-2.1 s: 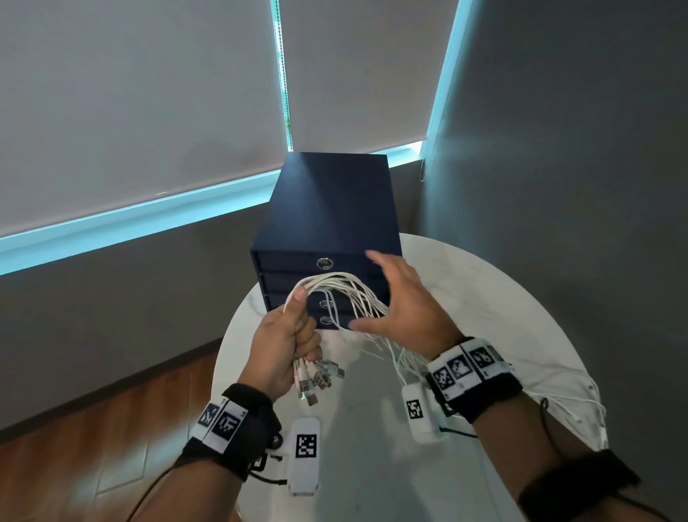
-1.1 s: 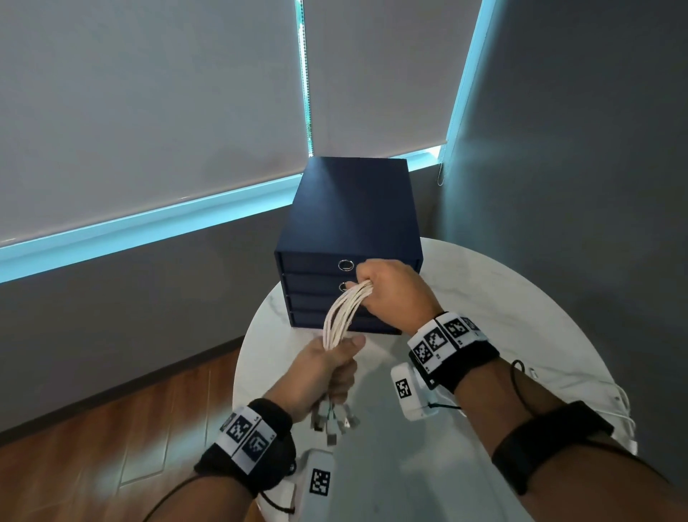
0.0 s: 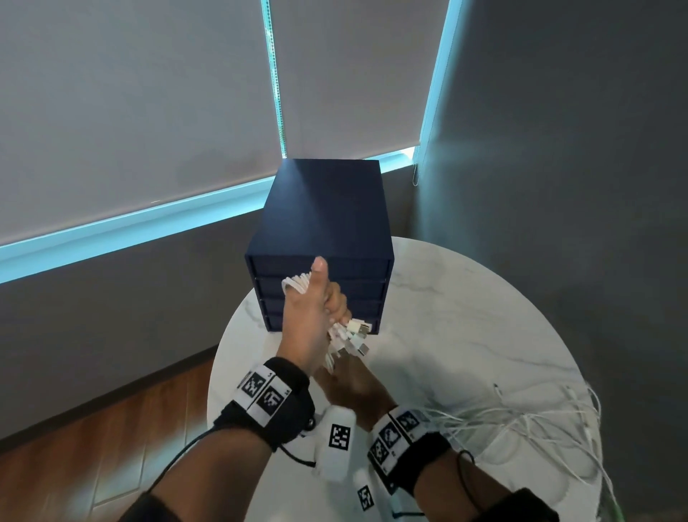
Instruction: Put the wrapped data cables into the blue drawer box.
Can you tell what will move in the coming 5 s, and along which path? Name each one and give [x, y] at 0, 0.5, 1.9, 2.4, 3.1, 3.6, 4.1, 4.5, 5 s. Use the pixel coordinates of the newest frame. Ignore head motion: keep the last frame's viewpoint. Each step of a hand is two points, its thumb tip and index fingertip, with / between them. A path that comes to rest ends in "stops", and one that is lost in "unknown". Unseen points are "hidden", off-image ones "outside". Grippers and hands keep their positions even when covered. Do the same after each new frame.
bundle of white data cables: [325, 317] [337, 345] [380, 328] [377, 321] [354, 318] [361, 341] [392, 360] stops
left hand: [318, 257]/[317, 303] [362, 312]/[343, 348] [390, 309]/[385, 336] [370, 288]/[376, 314] [358, 282]/[356, 294] [393, 332]/[370, 314] [419, 400]/[399, 360] [385, 366]/[387, 362] [402, 360]/[400, 367]
right hand: [309, 364]/[318, 378] [363, 411]/[381, 418] [384, 322]/[372, 318] [384, 314]/[382, 328] [352, 393]/[366, 402] [370, 419]/[384, 425] [402, 389]/[403, 385] [432, 369]/[432, 348] [425, 380]/[411, 338]

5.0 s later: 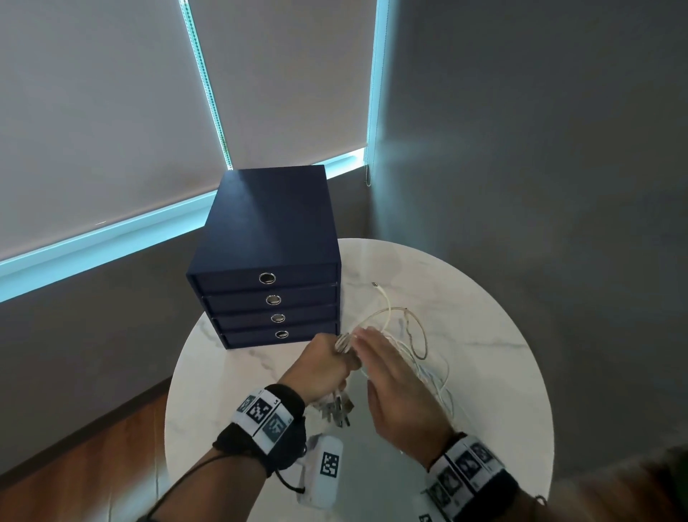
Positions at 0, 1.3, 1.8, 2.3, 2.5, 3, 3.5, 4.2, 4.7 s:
bundle of white data cables: [349, 361] [343, 357] [337, 348] [342, 323] [330, 322] [308, 323] [313, 321] [321, 347] [310, 336]
left hand: [355, 361]/[352, 369] [357, 350]/[355, 352] [357, 336]/[342, 343] [350, 296]/[332, 311] [332, 296]/[325, 315] [310, 297]/[313, 309] [344, 313]/[322, 297] [337, 349]/[331, 335] [325, 326]/[311, 327]
right hand: [376, 378]/[359, 339] [361, 348]/[346, 307] [367, 317]/[374, 320] [338, 350]/[342, 338] [322, 353]/[321, 367] [334, 403]/[325, 402] [331, 389]/[327, 386] [344, 371]/[338, 396] [339, 376]/[342, 384]

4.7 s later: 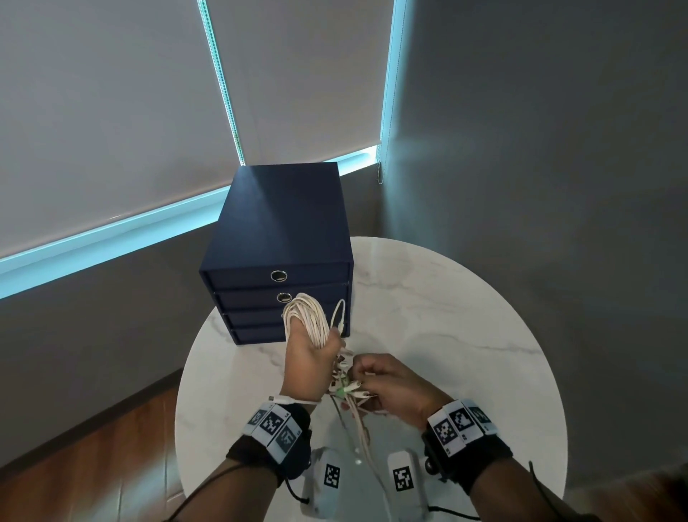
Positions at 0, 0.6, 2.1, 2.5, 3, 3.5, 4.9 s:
bundle of white data cables: [320, 336] [303, 312] [354, 311] [353, 309] [349, 308] [346, 310] [336, 317]
left hand: [336, 326]/[321, 327] [319, 303]/[309, 287] [348, 306]/[351, 313] [345, 304]/[347, 305] [341, 303]/[344, 303] [336, 302]/[339, 304] [330, 299]/[335, 318]
right hand: [349, 377]/[352, 385] [359, 384]/[347, 390] [368, 330]/[367, 325] [365, 329]/[358, 321] [387, 318]/[380, 311] [363, 316]/[363, 293] [360, 358]/[351, 365]

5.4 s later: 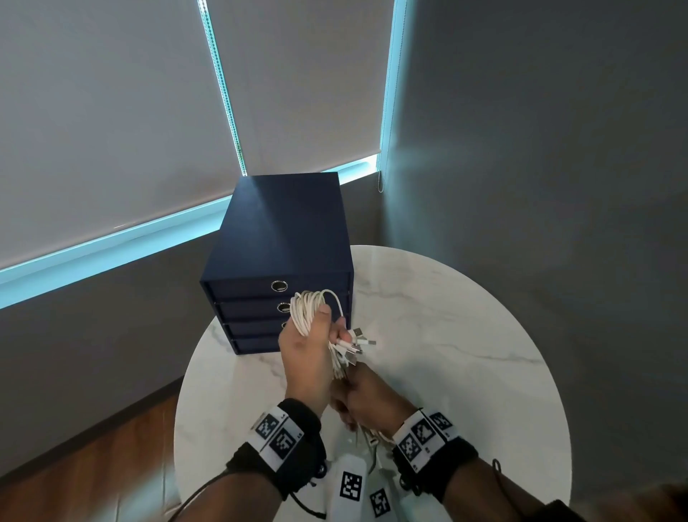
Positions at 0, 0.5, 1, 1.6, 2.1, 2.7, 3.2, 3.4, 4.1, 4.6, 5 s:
bundle of white data cables: [323, 328] [314, 340] [326, 347] [327, 356] [351, 371] [358, 370] [345, 348] [339, 364] [353, 364] [348, 346] [337, 339]
left hand: [324, 308]/[328, 329] [352, 345]/[330, 338] [362, 371]/[348, 354] [352, 381]/[347, 362] [364, 367]/[367, 370] [363, 340]/[369, 351] [351, 322]/[351, 328] [344, 337]/[337, 347] [364, 344]/[366, 346] [351, 323]/[356, 327] [341, 315]/[332, 321]
right hand: [330, 383]/[332, 396] [341, 419]/[333, 416] [358, 404]/[358, 402] [341, 348]/[345, 384] [369, 338]/[368, 339] [379, 313]/[396, 328] [368, 336]/[363, 337] [401, 290]/[391, 253] [357, 305]/[352, 324] [381, 320]/[360, 337] [362, 366]/[347, 363]

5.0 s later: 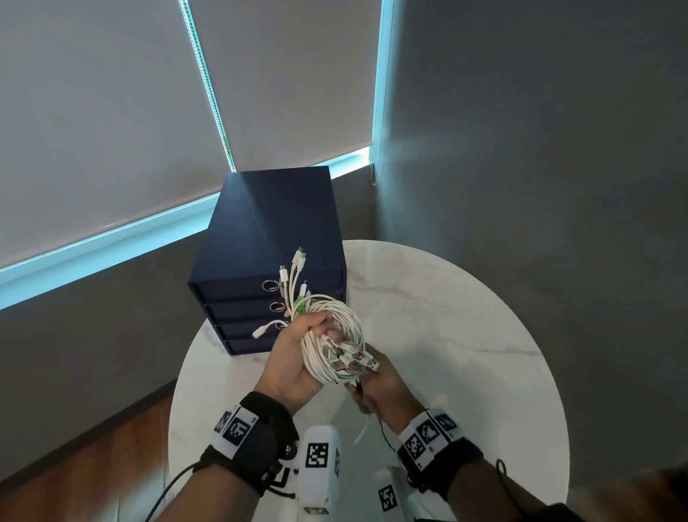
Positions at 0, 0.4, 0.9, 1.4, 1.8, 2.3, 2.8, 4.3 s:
bundle of white data cables: [331, 339] [321, 329] [322, 333] [352, 363] [356, 354] [326, 327] [313, 330] [348, 337]
left hand: [333, 315]/[324, 321] [322, 310]/[319, 327] [340, 327]/[341, 341] [374, 344]/[370, 363] [361, 341]/[345, 347] [322, 302]/[311, 322] [322, 316]/[326, 327] [344, 325]/[340, 340]
right hand: [357, 365]/[342, 363] [338, 380]/[328, 387] [338, 395]/[359, 405] [358, 336]/[359, 336] [375, 311]/[365, 317] [350, 359]/[344, 357] [341, 381]/[346, 391] [365, 288]/[340, 333]

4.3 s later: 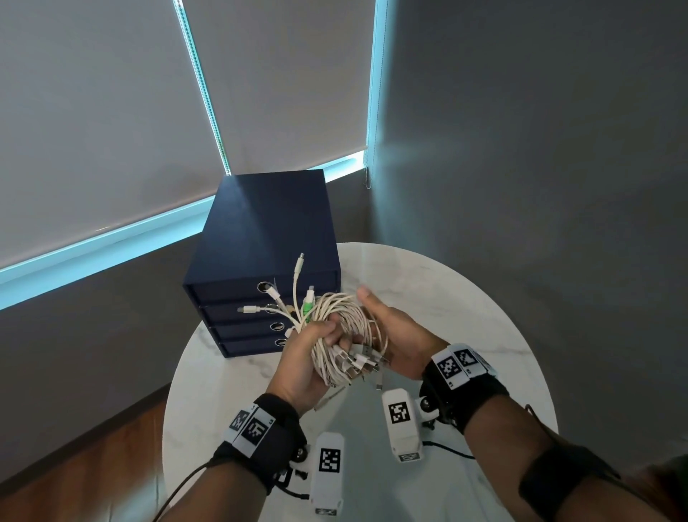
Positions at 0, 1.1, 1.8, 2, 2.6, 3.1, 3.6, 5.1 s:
bundle of white data cables: [342, 337] [332, 363] [326, 376] [324, 367] [319, 362] [339, 371] [343, 371] [327, 398]
left hand: [337, 325]/[333, 339] [312, 355]/[310, 348] [306, 374]/[300, 374] [306, 370]/[300, 372] [305, 370]/[302, 375] [344, 364]/[333, 368] [332, 352]/[334, 371] [324, 367]/[313, 387]
right hand: [359, 288]/[333, 333] [337, 355]/[335, 353] [323, 358]/[331, 359] [319, 378]/[337, 351] [312, 399]/[345, 340] [369, 342]/[363, 352] [372, 337]/[362, 357] [340, 358]/[332, 378]

